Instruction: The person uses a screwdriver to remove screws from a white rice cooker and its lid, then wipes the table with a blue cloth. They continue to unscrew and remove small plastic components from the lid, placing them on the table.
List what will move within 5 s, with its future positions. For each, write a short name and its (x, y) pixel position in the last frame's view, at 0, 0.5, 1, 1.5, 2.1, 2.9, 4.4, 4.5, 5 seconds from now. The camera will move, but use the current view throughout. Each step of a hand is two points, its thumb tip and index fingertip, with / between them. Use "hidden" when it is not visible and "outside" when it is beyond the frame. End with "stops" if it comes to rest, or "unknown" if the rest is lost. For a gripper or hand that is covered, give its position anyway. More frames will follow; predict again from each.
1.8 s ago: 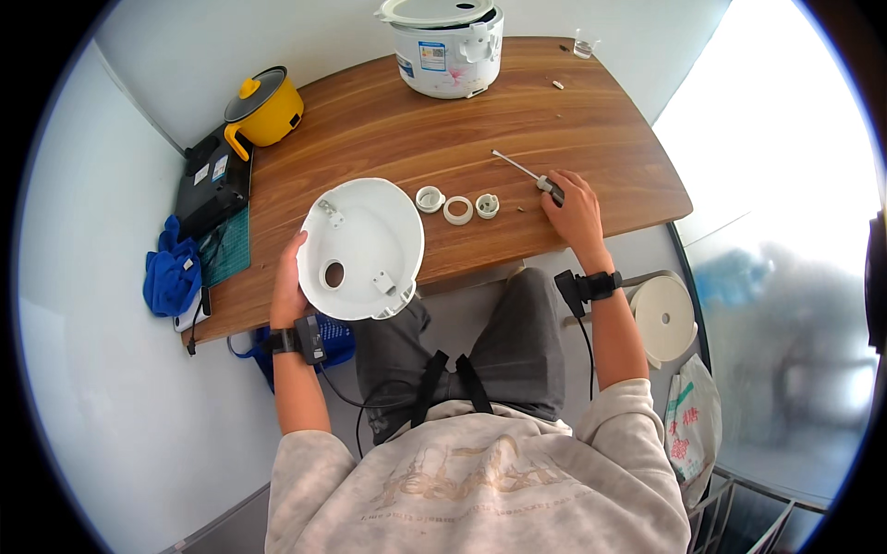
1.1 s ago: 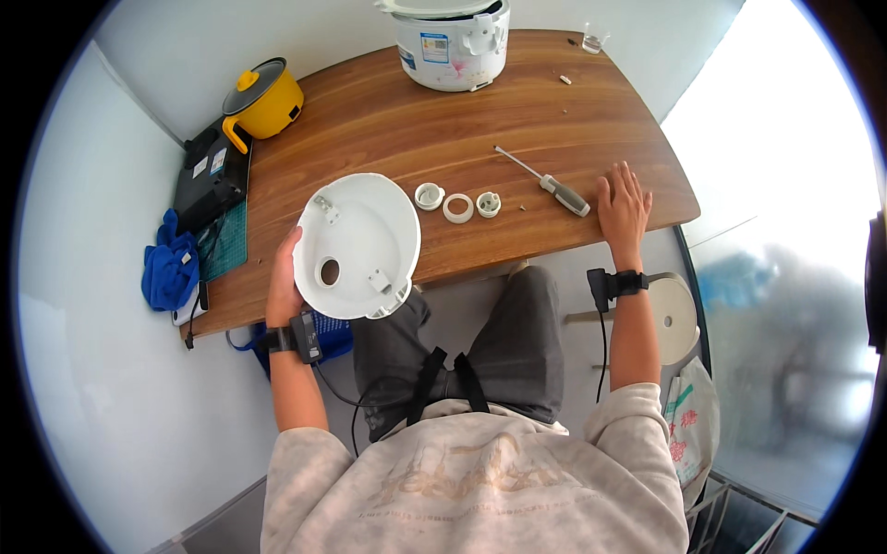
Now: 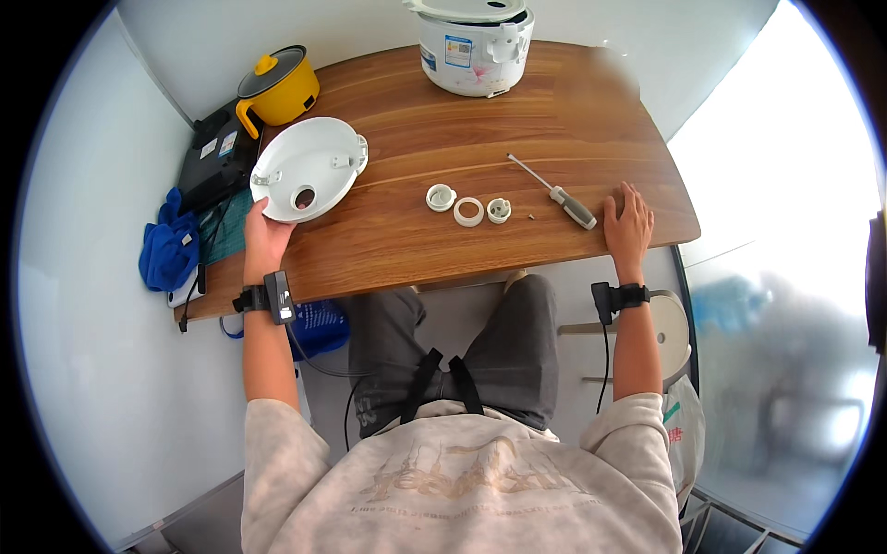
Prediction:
white plastic outer lid shell: (309, 169) (315, 169) (310, 173) (307, 174) (307, 174) (307, 174) (314, 170) (310, 171) (278, 177)
small metal screw: (531, 217) (531, 217) (519, 197) hidden hidden hidden hidden hidden hidden
small metal screw: (263, 248) (263, 248) (263, 248) (263, 248) (261, 250) (301, 274) hidden hidden hidden
left hand: (267, 196)/(275, 184) (298, 209)/(300, 200) (298, 208)/(305, 200) (306, 205)/(313, 195) (267, 246)/(260, 242) (314, 263)/(324, 264) (294, 214)/(311, 212) (284, 214)/(300, 212) (250, 218)/(272, 218)
right hand: (612, 200)/(624, 185) (537, 221)/(545, 205) (523, 201)/(528, 200) (365, 172)/(367, 173) (370, 170)/(369, 164) (357, 257)/(344, 243) (615, 172)/(617, 173) (616, 172)/(617, 172) (613, 152)/(616, 150)

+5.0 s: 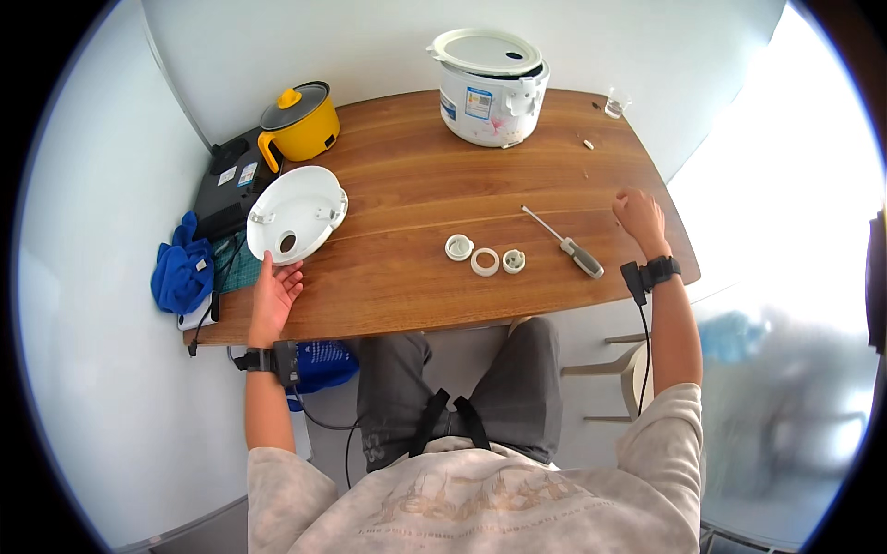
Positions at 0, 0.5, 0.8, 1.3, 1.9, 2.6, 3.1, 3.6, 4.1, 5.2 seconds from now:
round dimpled inner lid: (486, 51) (479, 50) (482, 51) (469, 0) (382, 296) (398, 296) (403, 296) (401, 294) (401, 293) (392, 284)
left hand: (266, 253)/(288, 254) (258, 261)/(287, 257) (260, 267)/(280, 264) (263, 268)/(279, 266) (295, 280)/(312, 274) (342, 285)/(336, 267) (339, 279)/(343, 274) (336, 278)/(343, 273) (336, 277)/(343, 272) (357, 332)/(354, 315)
right hand: (618, 201)/(621, 198) (488, 71)/(493, 63) (487, 72)/(487, 71) (495, 35)/(486, 27) (437, 355)/(427, 347) (451, 339)/(444, 335) (460, 335)/(448, 332) (454, 321)/(439, 318) (447, 316)/(437, 318) (478, 287)/(475, 271)

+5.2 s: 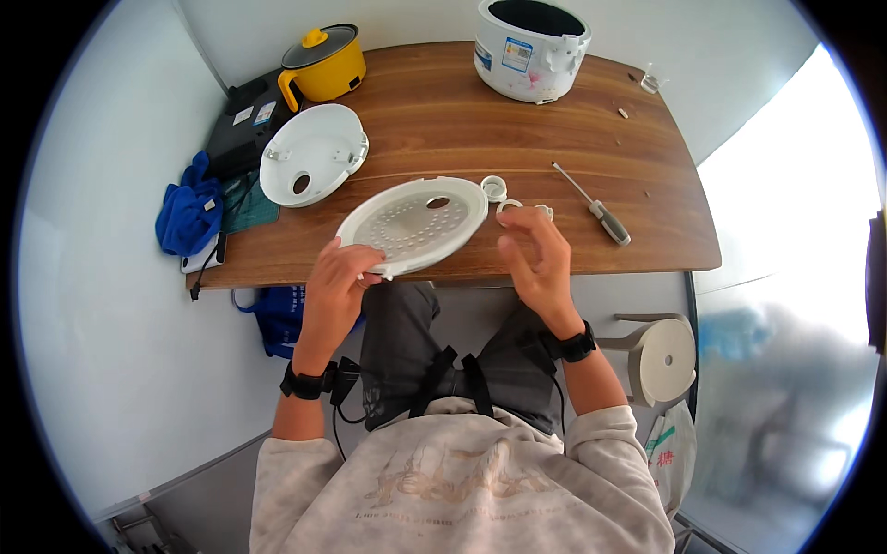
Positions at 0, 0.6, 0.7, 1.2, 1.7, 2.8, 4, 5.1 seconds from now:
gray-handled screwdriver: (593, 205) (593, 205) (593, 205) (593, 205) (593, 205) (593, 205) (580, 199) (459, 181)
round dimpled inner lid: (413, 226) (427, 241) (424, 250) (419, 258) (412, 255) (420, 234) stops
left hand: (370, 276)/(369, 257) (341, 248)/(358, 239) (339, 250)/(355, 240) (338, 248)/(357, 243) (336, 240)/(355, 236) (368, 229)/(361, 207) (360, 223)/(364, 211) (376, 234)/(356, 198)
right hand: (505, 237)/(503, 219) (499, 248)/(497, 240) (490, 253)/(491, 247) (490, 258)/(490, 236) (479, 268)/(480, 238) (504, 257)/(506, 230) (632, 214)/(633, 199) (485, 145)/(477, 135)

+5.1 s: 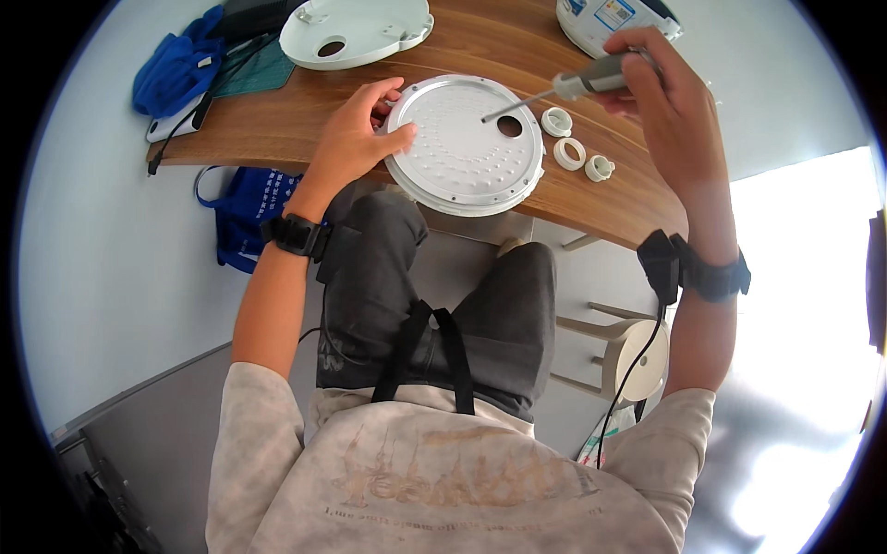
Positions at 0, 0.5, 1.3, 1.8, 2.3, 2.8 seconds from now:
gray-handled screwdriver: (565, 86) (469, 33) (452, 43) (462, 39) (446, 43) (446, 40)
left hand: (409, 129)/(395, 84) (415, 132)/(404, 92) (417, 132)/(407, 95) (417, 132)/(408, 96) (418, 133)/(409, 97) (415, 135)/(415, 96)
right hand: (627, 58)/(610, 48) outside outside outside outside (435, 8)/outside

